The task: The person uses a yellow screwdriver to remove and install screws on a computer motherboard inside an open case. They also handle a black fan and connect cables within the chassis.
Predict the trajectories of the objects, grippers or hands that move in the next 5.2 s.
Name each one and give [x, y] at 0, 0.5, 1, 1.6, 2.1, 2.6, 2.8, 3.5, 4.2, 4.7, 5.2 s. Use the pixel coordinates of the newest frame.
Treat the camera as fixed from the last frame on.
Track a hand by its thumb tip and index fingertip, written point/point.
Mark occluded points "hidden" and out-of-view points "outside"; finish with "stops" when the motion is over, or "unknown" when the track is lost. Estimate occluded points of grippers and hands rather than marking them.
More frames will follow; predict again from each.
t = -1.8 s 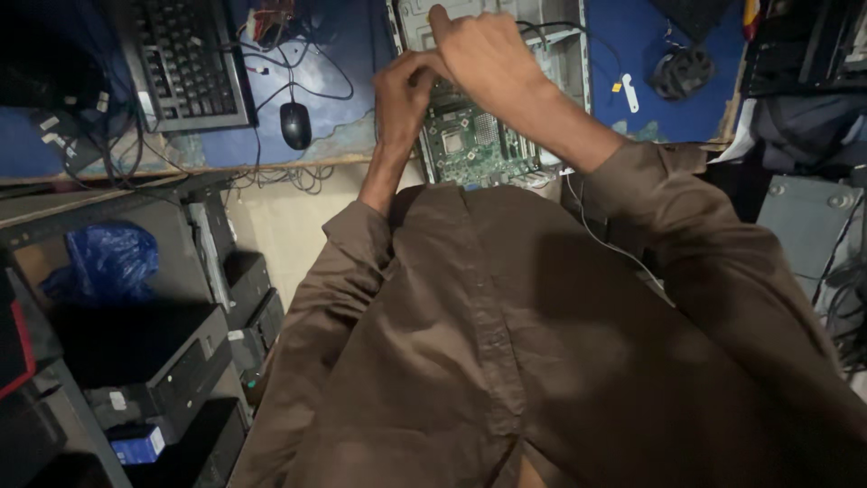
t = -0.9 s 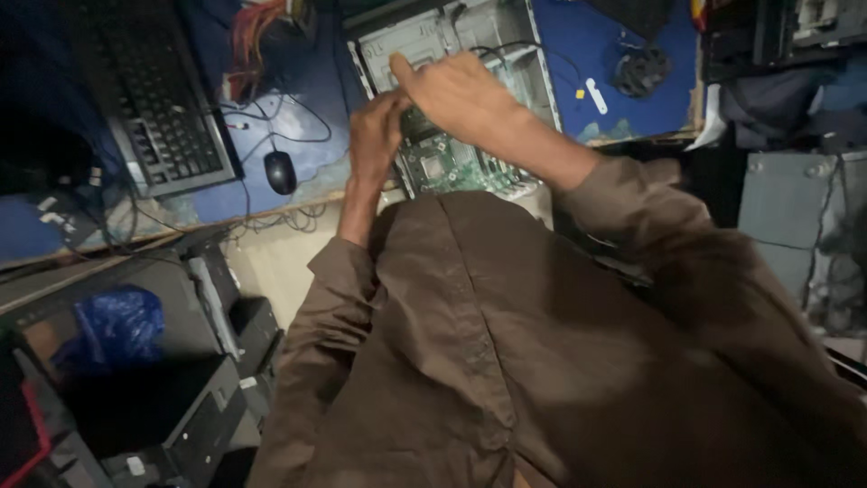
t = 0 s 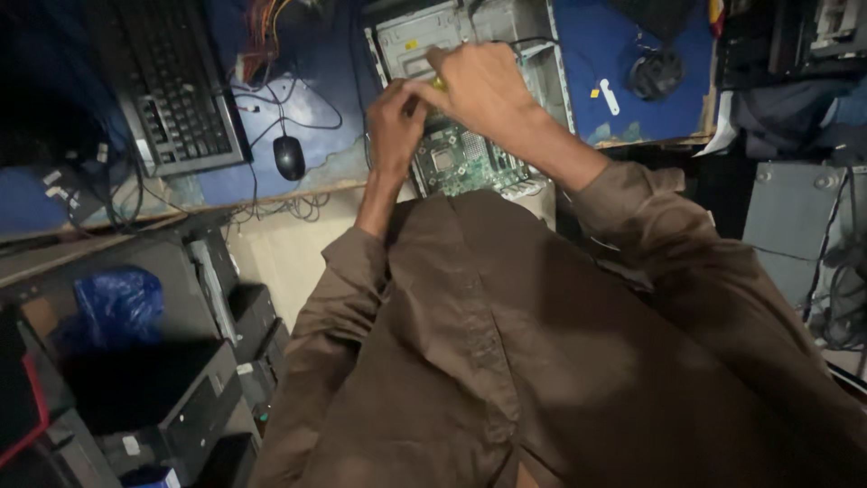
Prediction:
yellow screwdriver: [439, 83] [427, 85] [453, 110] [429, 56] [375, 134] [397, 159] [379, 171] [398, 186] [386, 170] [423, 174] [451, 166]
black cooling fan: [656, 73] [656, 73] [656, 73] [656, 73] [689, 55] [606, 104] [529, 154] [468, 206] [485, 190] [491, 165] [492, 171]
left hand: [425, 99]/[423, 82] [417, 99]/[411, 52] [441, 112]/[428, 49] [449, 68]/[448, 62] [395, 137]/[396, 130] [425, 143]/[420, 141] [393, 154]/[387, 161] [431, 186]/[431, 186] [420, 161]/[414, 164] [452, 179]/[445, 180] [471, 173]/[462, 166]
right hand: [417, 93]/[438, 63] [453, 97]/[425, 65] [451, 125]/[459, 87] [657, 81]/[705, 34] [663, 84]/[696, 37] [596, 144]/[608, 74] [537, 187]/[522, 123] [493, 221]/[463, 173] [500, 212]/[482, 159] [484, 181]/[505, 129] [483, 158]/[511, 135]

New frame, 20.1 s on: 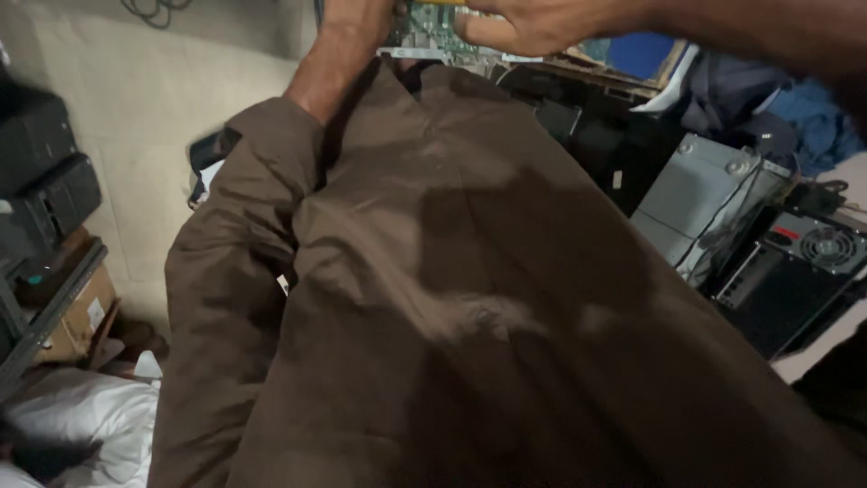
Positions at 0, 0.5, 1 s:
yellow screwdriver: [444, 3] [447, 14] [475, 3]
right hand: [461, 25]/[470, 14] [500, 61]/[512, 33] [487, 8]/[497, 1]

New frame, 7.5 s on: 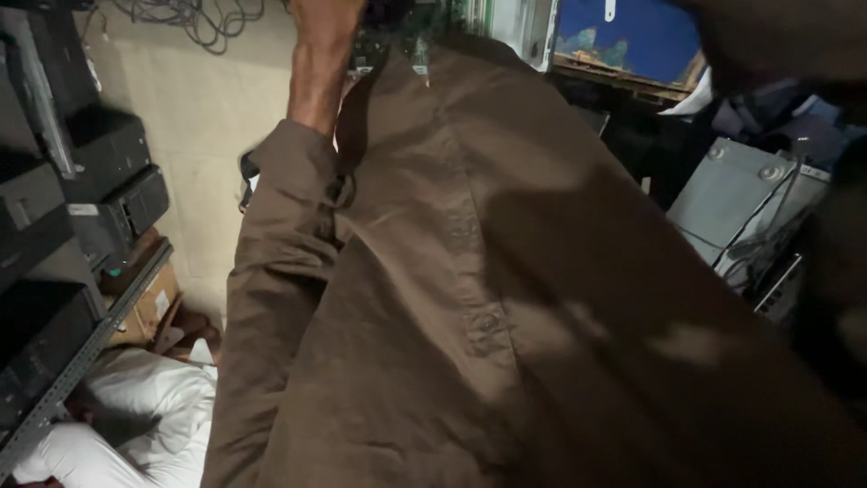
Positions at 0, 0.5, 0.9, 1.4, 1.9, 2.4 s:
right hand: [655, 77]/[678, 59] [646, 117]/[671, 98] [613, 110]/[642, 89] [563, 109]/[591, 76] unknown

